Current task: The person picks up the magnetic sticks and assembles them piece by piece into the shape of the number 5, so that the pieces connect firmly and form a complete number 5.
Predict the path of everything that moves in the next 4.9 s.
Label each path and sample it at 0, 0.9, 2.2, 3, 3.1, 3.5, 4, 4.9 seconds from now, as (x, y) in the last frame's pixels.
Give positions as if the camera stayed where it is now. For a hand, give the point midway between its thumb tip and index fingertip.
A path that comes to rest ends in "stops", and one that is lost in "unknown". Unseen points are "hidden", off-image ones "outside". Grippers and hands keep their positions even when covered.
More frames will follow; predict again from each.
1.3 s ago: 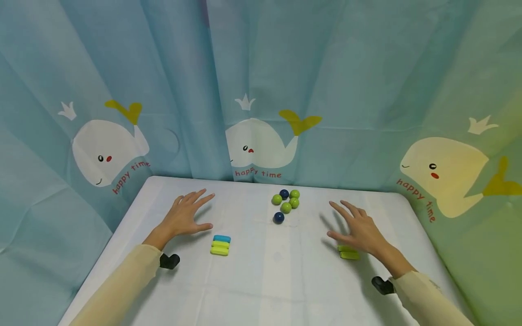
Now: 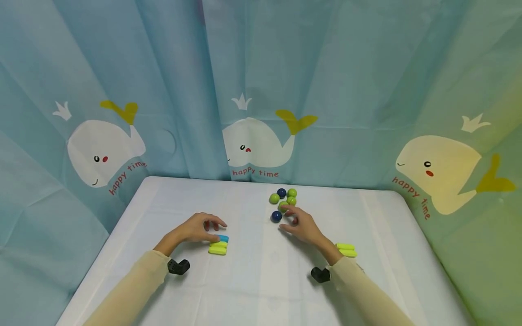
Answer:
light blue magnetic stick: (221, 238) (223, 236) (223, 236) (244, 230) (249, 229) (266, 229) (277, 227) (283, 227)
dark blue magnetic ball: (276, 216) (278, 217) (282, 222) (292, 228) (293, 228) stops
left hand: (232, 234) (234, 235) (236, 237) (258, 231) (262, 231) (279, 231) (291, 229) (296, 228)
right hand: (291, 217) (288, 217) (293, 224) (302, 229) (303, 229) (305, 229) stops

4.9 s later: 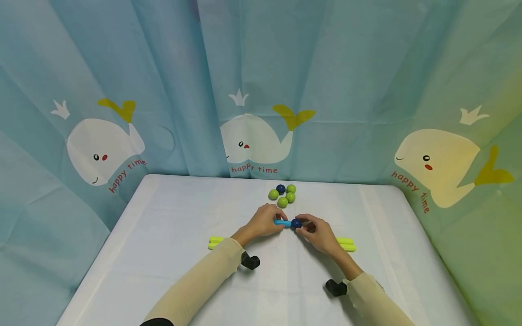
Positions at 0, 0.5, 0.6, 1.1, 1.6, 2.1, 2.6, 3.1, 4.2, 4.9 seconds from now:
green magnetic ball: (273, 195) (273, 195) (273, 195) (273, 195) (272, 195) (271, 196) (269, 203) (266, 217) stops
left hand: (295, 223) (289, 207) (287, 203) (286, 197) (285, 196) (283, 197) (280, 204) (277, 218) (280, 223) (280, 219)

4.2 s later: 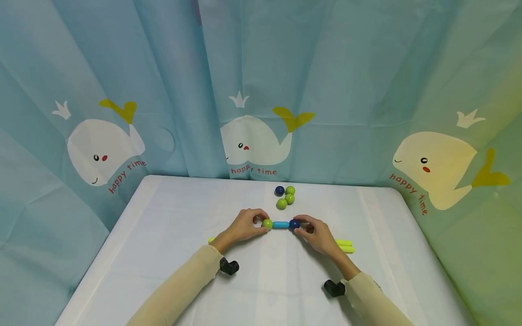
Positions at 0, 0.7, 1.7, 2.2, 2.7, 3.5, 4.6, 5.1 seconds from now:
light blue magnetic stick: (281, 225) (280, 221) (279, 214) stops
green magnetic ball: (268, 224) (267, 220) (266, 213) stops
left hand: (279, 224) (280, 220) (278, 211) (260, 216) (241, 224) (230, 237) stops
right hand: (305, 225) (305, 222) (303, 215) stops

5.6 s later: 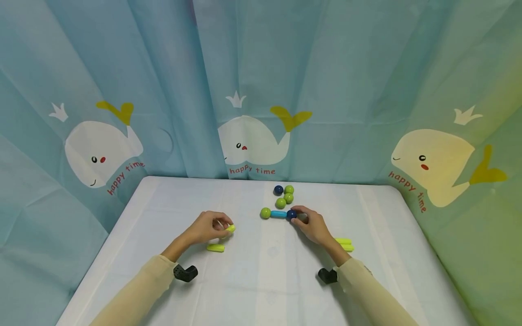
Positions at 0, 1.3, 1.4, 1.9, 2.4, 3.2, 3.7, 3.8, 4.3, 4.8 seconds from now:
lime green magnetic stick: (228, 229) (262, 224) stops
left hand: (241, 230) (273, 221) (273, 221) (275, 221) (276, 222) (273, 213) (286, 200) (288, 200) (293, 201) (293, 202)

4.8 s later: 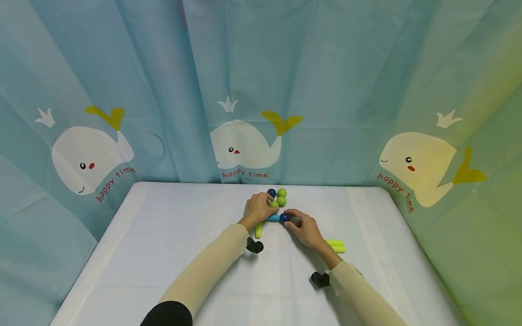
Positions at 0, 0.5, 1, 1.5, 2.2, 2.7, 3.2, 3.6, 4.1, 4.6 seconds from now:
green magnetic ball: (274, 206) (272, 202) (261, 203) (250, 224) (252, 242) stops
left hand: (285, 204) (284, 201) (272, 203) (262, 224) (264, 242) stops
right hand: (295, 218) (295, 218) (295, 217) (295, 217) (295, 217) (294, 213) (277, 217) (269, 224) (268, 230) (267, 229)

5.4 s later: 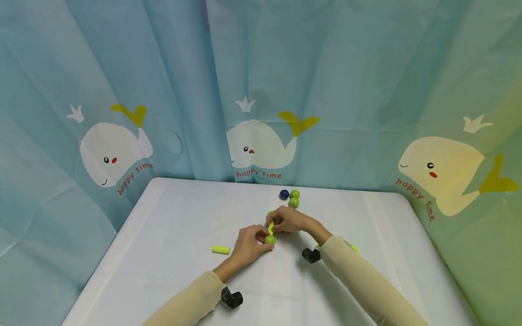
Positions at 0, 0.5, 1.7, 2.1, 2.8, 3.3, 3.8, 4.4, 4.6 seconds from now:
lime green magnetic stick: (348, 247) (348, 247) (348, 247) (348, 247) (347, 247) (346, 241) (345, 231) (331, 231) (322, 230)
right hand: (281, 229) (282, 227) (345, 239) (350, 246) (352, 248) (353, 242) (353, 230) (339, 231) (329, 230)

